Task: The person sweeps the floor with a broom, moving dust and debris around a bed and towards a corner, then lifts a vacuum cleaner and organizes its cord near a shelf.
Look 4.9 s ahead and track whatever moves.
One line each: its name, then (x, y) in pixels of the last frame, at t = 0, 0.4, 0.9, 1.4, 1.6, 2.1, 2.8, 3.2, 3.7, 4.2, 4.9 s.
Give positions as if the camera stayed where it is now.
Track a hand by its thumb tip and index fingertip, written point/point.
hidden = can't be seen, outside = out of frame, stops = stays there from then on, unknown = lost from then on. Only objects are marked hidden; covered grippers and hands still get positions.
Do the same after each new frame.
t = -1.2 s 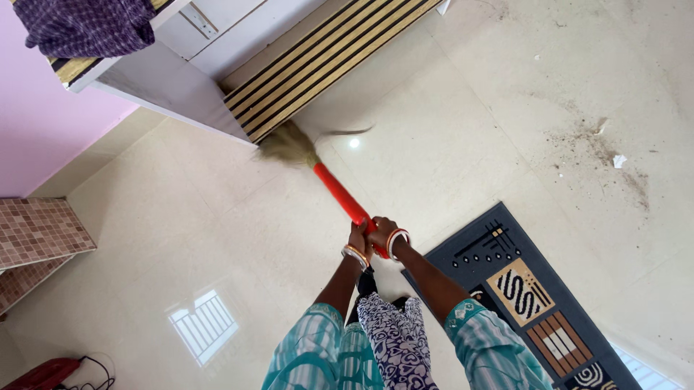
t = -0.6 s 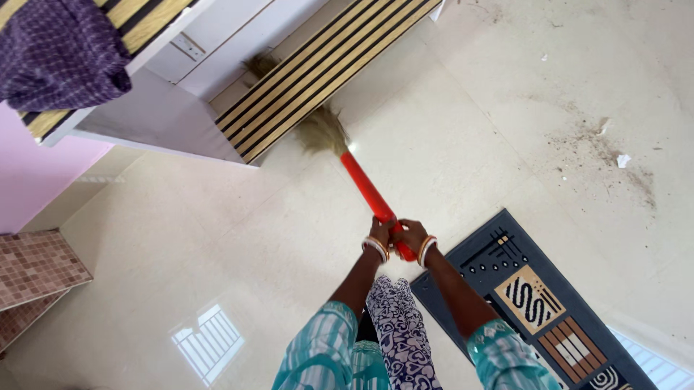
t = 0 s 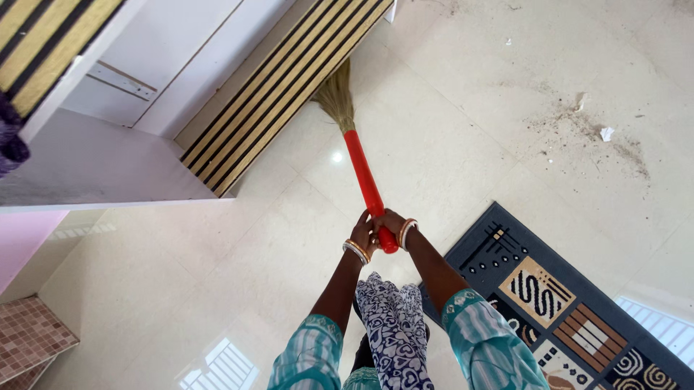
grass broom with red handle: (351, 138) (365, 119) (397, 118) (516, 181) (584, 181) (509, 281) outside outside (235, 389) (351, 387) (449, 300)
left hand: (373, 216)/(373, 205) (378, 182)/(385, 184) (402, 183)/(404, 182) (520, 270)/(500, 244) (567, 311)/(529, 282) outside outside outside outside outside (480, 353)/(483, 373)
right hand: (375, 228)/(372, 219) (379, 191)/(378, 195) (402, 194)/(398, 195) (519, 288)/(510, 288) (560, 330)/(548, 323) outside outside outside outside outside outside

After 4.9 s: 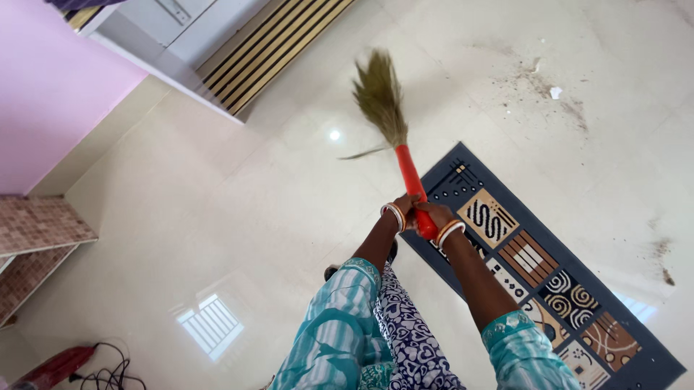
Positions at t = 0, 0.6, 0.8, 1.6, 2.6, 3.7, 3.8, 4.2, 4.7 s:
grass broom with red handle: (401, 148) (428, 188) (479, 156) (478, 27) (356, 235) (507, 16) (518, 8) (493, 82) (575, 41)
crumpled white paper scrap: (555, 93) (555, 93) (555, 93) (555, 93) (555, 93) (612, 5) outside outside hidden
left hand: (421, 195)/(422, 209) (470, 232)/(478, 242) (507, 210)/(509, 220) (463, 88)/(461, 100) (300, 223)/(291, 220) (439, 45)/(432, 52) (432, 51)/(431, 57) (416, 94)/(414, 101) (490, 78)/(490, 82)
right hand: (416, 203)/(412, 209) (479, 236)/(474, 246) (502, 216)/(498, 228) (460, 83)/(456, 91) (302, 199)/(303, 200) (439, 31)/(432, 32) (428, 37)/(432, 46) (414, 74)/(419, 82) (485, 69)/(491, 75)

